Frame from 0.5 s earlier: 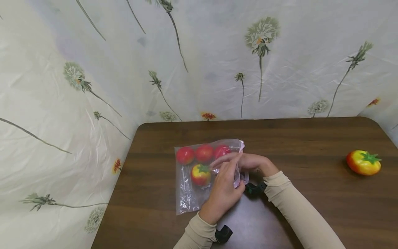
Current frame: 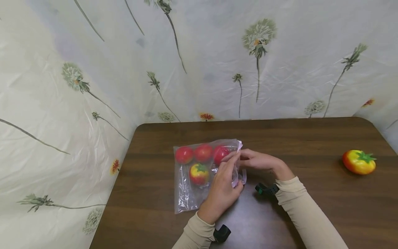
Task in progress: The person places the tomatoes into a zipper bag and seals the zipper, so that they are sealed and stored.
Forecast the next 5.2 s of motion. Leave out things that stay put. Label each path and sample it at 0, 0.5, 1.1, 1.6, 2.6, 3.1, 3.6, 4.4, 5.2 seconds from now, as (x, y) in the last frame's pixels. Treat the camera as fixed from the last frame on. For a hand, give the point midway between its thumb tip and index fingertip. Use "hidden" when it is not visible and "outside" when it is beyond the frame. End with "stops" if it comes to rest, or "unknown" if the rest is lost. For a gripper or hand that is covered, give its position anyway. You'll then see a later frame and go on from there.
yellow-red tomato: (359, 162) (359, 162) (359, 162) (355, 161) (340, 159) (335, 158) (292, 149) (237, 159) (232, 161)
right hand: (236, 161) (249, 161) (289, 150) (357, 156) (345, 155) (340, 154) (297, 149) (245, 157) (241, 159)

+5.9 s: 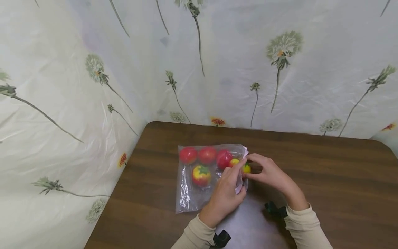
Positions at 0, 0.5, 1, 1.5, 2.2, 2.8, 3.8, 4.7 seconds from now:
yellow-red tomato: (201, 176) (201, 176) (201, 176) (201, 176) (201, 176) (194, 182) (186, 185) (186, 185)
yellow-red tomato: (239, 167) (238, 168) (235, 166) (226, 165) (216, 167) (206, 167) hidden (205, 171)
right hand: (248, 168) (250, 168) (249, 167) (244, 165) (240, 167) (231, 167) unknown

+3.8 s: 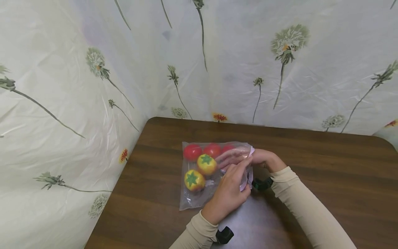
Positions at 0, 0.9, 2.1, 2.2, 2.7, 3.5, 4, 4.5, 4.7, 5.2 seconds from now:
left hand: (255, 170) (257, 171) (262, 170) (261, 170) (253, 164) (246, 154) (252, 147) (257, 147) stops

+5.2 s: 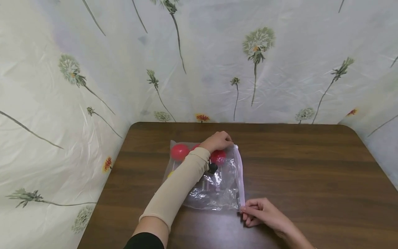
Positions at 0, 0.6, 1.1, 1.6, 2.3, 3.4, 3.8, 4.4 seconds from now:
clear zipper bag: (205, 176) (213, 177) (222, 178) (228, 181) stops
yellow-red tomato: (171, 176) (188, 196) (209, 205) (232, 210) (243, 209) (239, 203) (242, 203) (242, 199)
yellow-red tomato: hidden (198, 178) (206, 181) (218, 188) (224, 192) stops
left hand: (239, 143) (231, 134) (219, 128) (208, 133) (198, 140) (202, 139) (200, 140) (198, 138)
right hand: (248, 209) (264, 193) (275, 168) (277, 151) (273, 141) (267, 142) (270, 141) (274, 141)

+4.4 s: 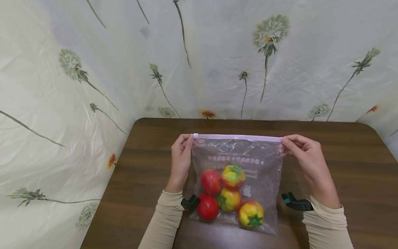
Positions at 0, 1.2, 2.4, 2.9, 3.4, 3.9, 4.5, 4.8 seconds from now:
right hand: (286, 141) (241, 129) (210, 139) (208, 139) (211, 139) (228, 140) (244, 139) (253, 139)

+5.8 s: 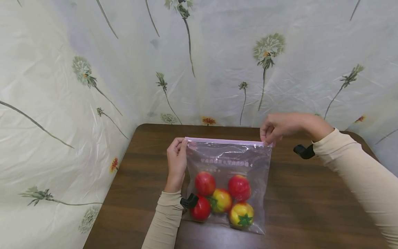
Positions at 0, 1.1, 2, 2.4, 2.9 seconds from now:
clear zipper bag: (227, 183) (236, 189) (236, 195) stops
yellow-red tomato: (241, 215) (254, 218) stops
yellow-red tomato: (220, 201) (232, 204) stops
left hand: (196, 140) (207, 146) (209, 153) stops
right hand: (270, 144) (272, 147) (267, 155) stops

